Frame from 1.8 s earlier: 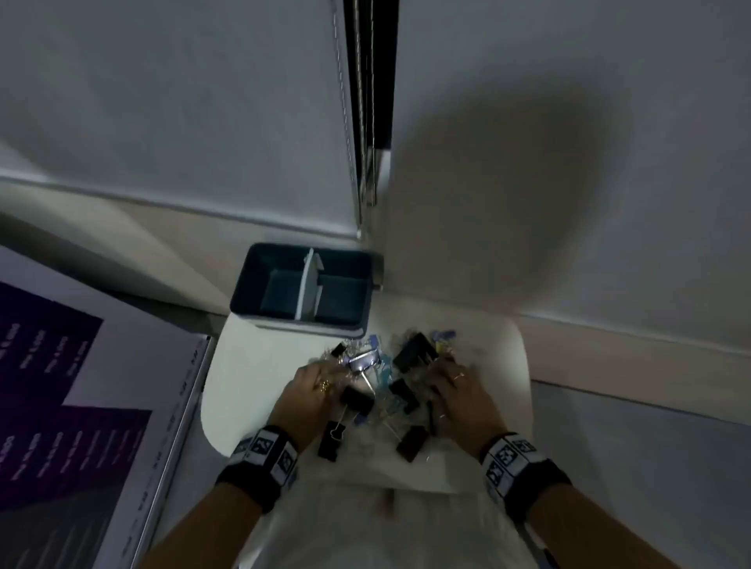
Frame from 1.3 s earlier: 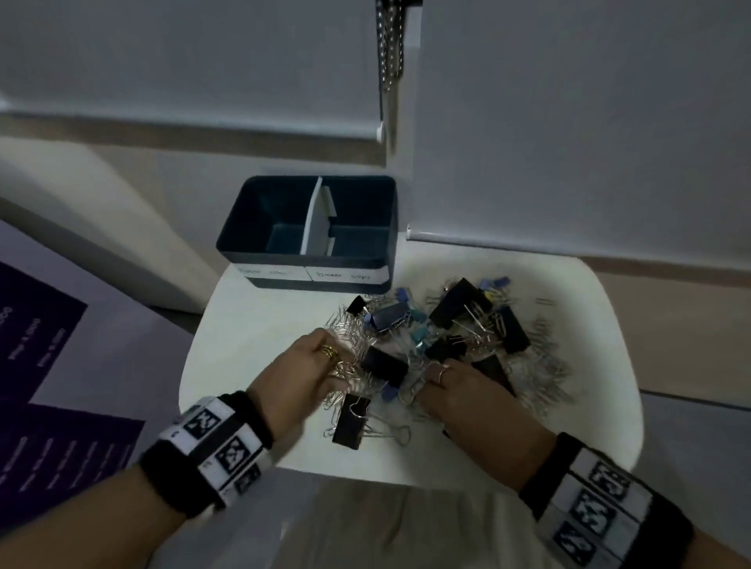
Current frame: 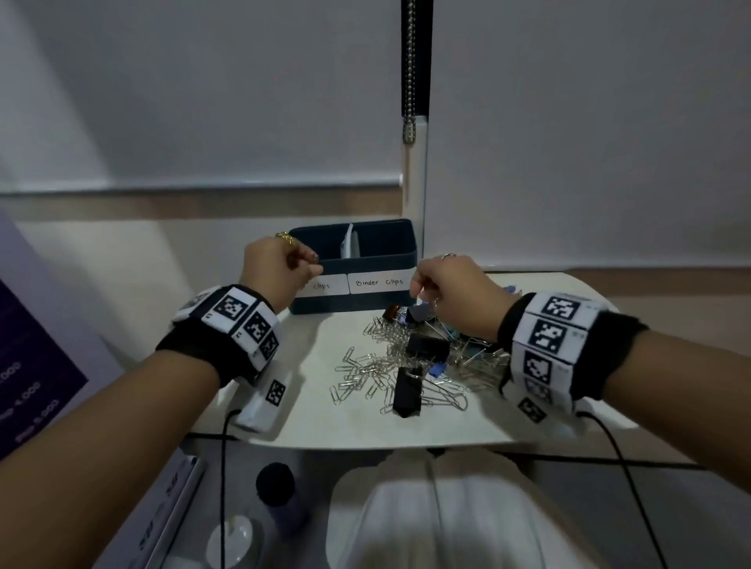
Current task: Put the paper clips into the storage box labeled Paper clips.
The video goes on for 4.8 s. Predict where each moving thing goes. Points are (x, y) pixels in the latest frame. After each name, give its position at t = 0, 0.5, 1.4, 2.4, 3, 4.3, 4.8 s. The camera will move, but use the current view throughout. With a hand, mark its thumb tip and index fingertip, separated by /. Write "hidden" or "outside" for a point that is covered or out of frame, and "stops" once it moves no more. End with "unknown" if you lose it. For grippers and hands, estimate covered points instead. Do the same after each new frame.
left hand: (319, 264)/(315, 260) (308, 247)/(307, 237) (322, 243)/(331, 227) (345, 357)/(349, 352) (310, 250)/(301, 241) (310, 249)/(308, 248) (341, 307)/(342, 293)
right hand: (438, 292)/(411, 295) (379, 214)/(371, 209) (407, 261)/(396, 267) (382, 330)/(378, 329) (319, 249)/(315, 246) (342, 244)/(337, 244) (354, 278)/(350, 280)

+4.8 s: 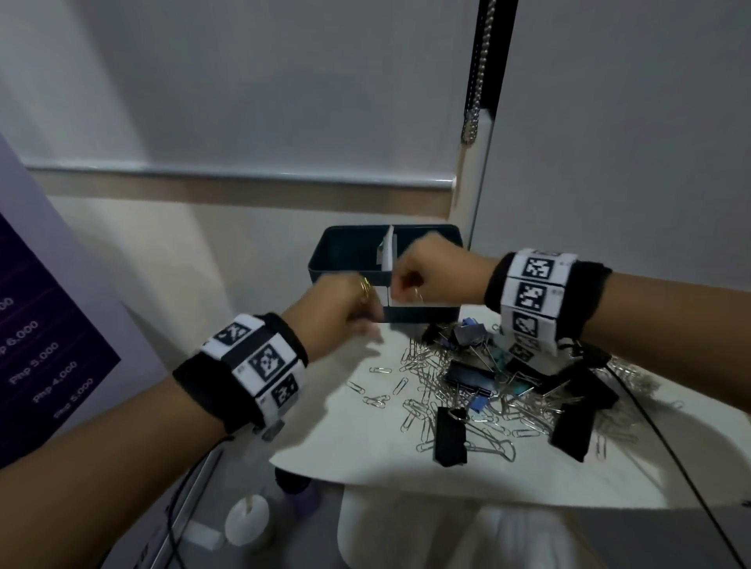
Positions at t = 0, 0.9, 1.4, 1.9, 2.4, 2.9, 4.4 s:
left hand: (382, 328)/(383, 311) (401, 412)/(400, 378) (361, 358)/(362, 357) (354, 237)/(365, 235) (369, 403)/(358, 385) (346, 366)/(364, 376) (393, 354)/(401, 359)
right hand: (397, 295)/(392, 297) (422, 313)/(406, 315) (363, 252)/(351, 247) (424, 331)/(413, 335) (421, 354)/(415, 351) (390, 286)/(384, 283) (438, 358)/(437, 357)

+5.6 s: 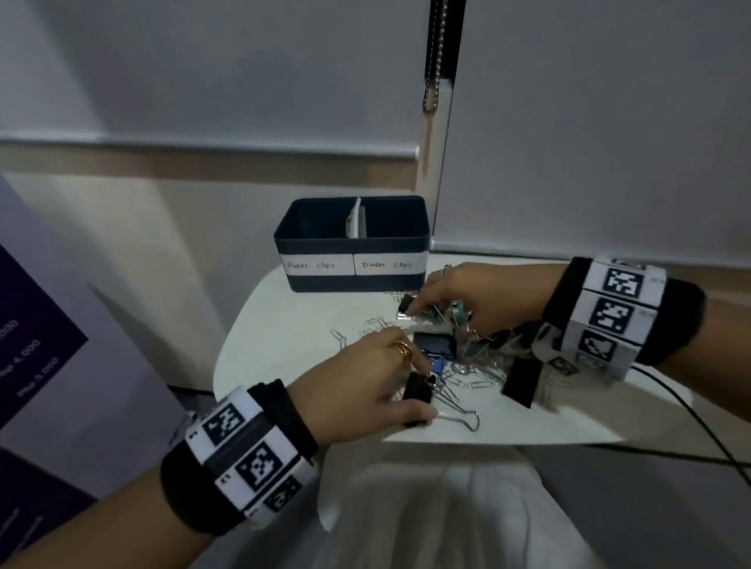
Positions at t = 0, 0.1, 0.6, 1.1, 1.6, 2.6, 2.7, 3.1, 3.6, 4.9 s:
large black binder clip: (418, 393) (416, 399) (412, 388) (262, 320) (271, 313) stops
black binder clip: (434, 345) (434, 345) (440, 330) (323, 295) (339, 299) stops
left hand: (440, 412)/(434, 369) (449, 441)/(440, 371) (436, 419)/(423, 356) (292, 328)/(257, 307) (392, 393)/(358, 372) (308, 205)/(307, 206) (313, 201)/(309, 197) (384, 277)/(387, 266) (374, 325)/(380, 325) (350, 358)/(365, 337)
right hand: (453, 330)/(404, 314) (460, 354)/(404, 327) (456, 338)/(414, 314) (334, 298)/(341, 303) (407, 324)/(384, 325) (333, 212)/(327, 208) (338, 218)/(330, 215) (413, 305)/(401, 309) (419, 320)/(419, 326) (398, 331)/(387, 323)

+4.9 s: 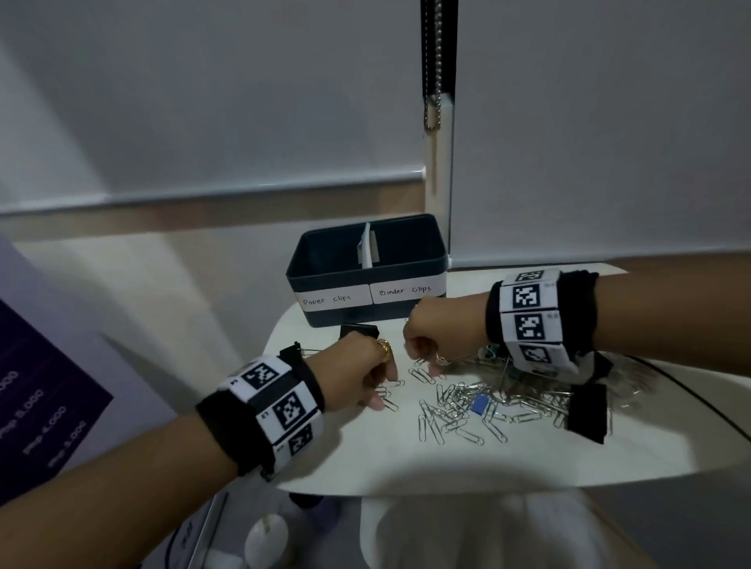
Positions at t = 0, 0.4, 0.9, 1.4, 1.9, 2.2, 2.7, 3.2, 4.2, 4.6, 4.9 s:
small blue binder clip: (480, 404) (480, 404) (480, 404) (480, 404) (480, 404) (480, 404) (480, 404) (481, 407) hidden hidden (351, 398)
left hand: (381, 397)/(393, 373) (372, 386)/(380, 390) (311, 254)/(307, 248) (457, 427)/(442, 377) (402, 382)/(401, 387) (367, 327)/(369, 333) (312, 244)/(310, 245) (477, 392)/(487, 390) (400, 377)/(403, 364) (433, 397)/(420, 366) (452, 395)/(456, 383)
right hand: (427, 362)/(414, 354) (427, 377)/(424, 367) (330, 254)/(332, 245) (457, 344)/(454, 345) (450, 351)/(454, 352) (414, 304)/(411, 312) (336, 261)/(333, 248) (517, 373)/(489, 374) (520, 424)/(506, 423) (482, 432)/(482, 412) (520, 397)/(502, 399)

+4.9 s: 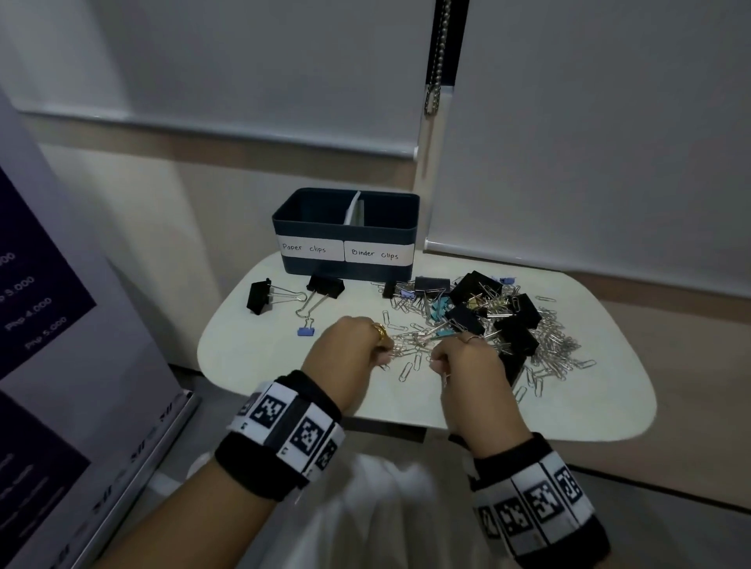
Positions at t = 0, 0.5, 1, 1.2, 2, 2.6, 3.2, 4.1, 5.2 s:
silver paper clips: (393, 348) (345, 271) (298, 197) hidden hidden hidden hidden hidden hidden
left hand: (389, 346)/(397, 339) (359, 320)/(369, 319) (288, 186)/(292, 186) (313, 198)/(311, 190) (343, 373)/(362, 331) (330, 335)/(336, 345) (293, 204)/(301, 198) (362, 322)/(373, 337) (309, 206)/(316, 197)
right hand: (447, 360)/(433, 361) (438, 361)/(438, 348) (430, 308)/(403, 297) (388, 208)/(378, 213) (391, 333)/(381, 334) (405, 300)/(393, 310) (320, 204)/(314, 204) (409, 332)/(405, 337) (328, 206)/(326, 206)

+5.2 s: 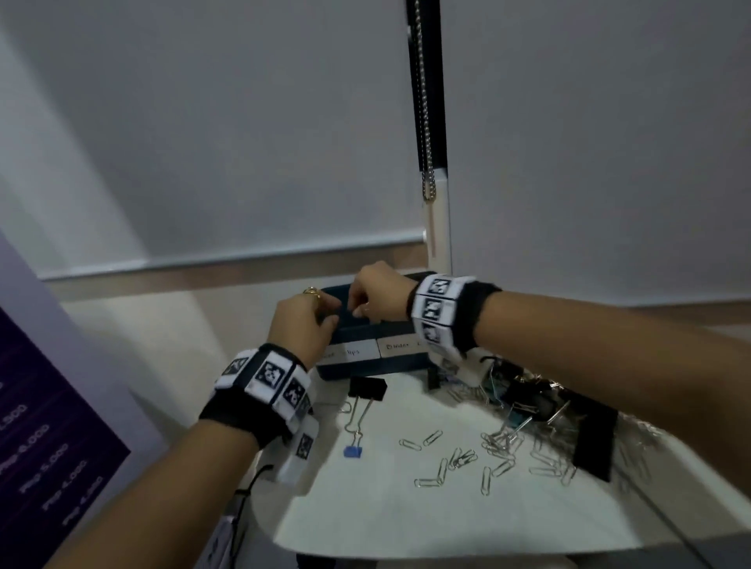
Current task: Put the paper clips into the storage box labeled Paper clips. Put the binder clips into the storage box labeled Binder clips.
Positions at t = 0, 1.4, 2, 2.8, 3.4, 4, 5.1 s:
large black binder clip: (595, 442) (595, 442) (595, 442) (595, 442) (595, 442) (571, 444) (471, 419)
black binder clip: hidden hidden hidden hidden hidden (533, 407) (400, 384)
left hand: (335, 315)/(339, 304) (322, 300)/(319, 303) (447, 459)/(446, 425) (342, 306)/(342, 307) (333, 344)/(331, 316) (545, 395)/(541, 376) (415, 393)/(414, 377)
right hand: (354, 311)/(351, 310) (347, 313)/(347, 308) (526, 444)/(511, 467) (484, 456)/(480, 472) (350, 308)/(344, 306) (593, 475)/(579, 436) (471, 453)/(482, 435)

